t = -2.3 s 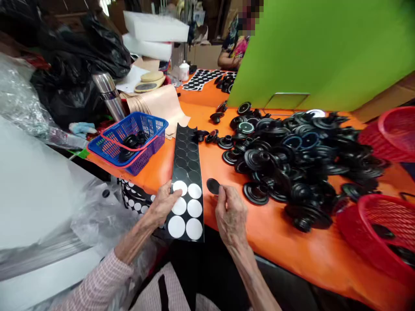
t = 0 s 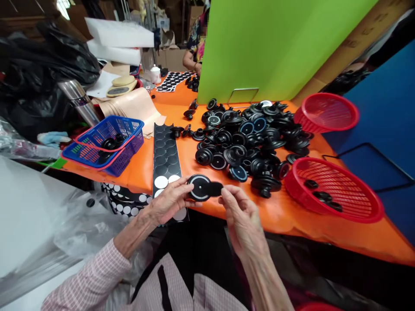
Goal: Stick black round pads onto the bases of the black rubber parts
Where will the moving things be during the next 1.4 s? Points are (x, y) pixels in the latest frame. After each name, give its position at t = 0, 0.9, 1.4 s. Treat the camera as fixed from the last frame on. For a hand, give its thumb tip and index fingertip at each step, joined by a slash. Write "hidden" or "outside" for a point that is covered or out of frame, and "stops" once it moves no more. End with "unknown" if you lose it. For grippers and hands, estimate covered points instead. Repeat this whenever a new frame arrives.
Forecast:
black round pad: (215, 188) (195, 193) (194, 191)
left hand: (197, 183)/(202, 181) (194, 198)/(202, 184) (191, 196)/(200, 182)
right hand: (223, 189)/(221, 191) (206, 190)/(204, 195) (205, 191)/(203, 197)

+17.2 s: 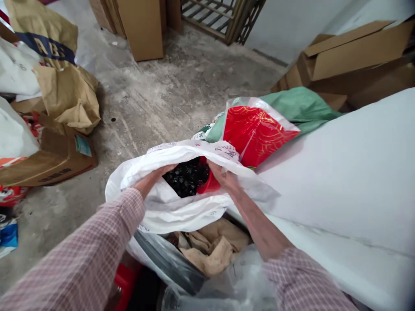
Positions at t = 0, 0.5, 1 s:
round red plastic basket: (209, 180) (204, 186) (210, 193)
right hand: (204, 160)/(205, 164) (207, 164)/(207, 160) (215, 182)/(214, 173)

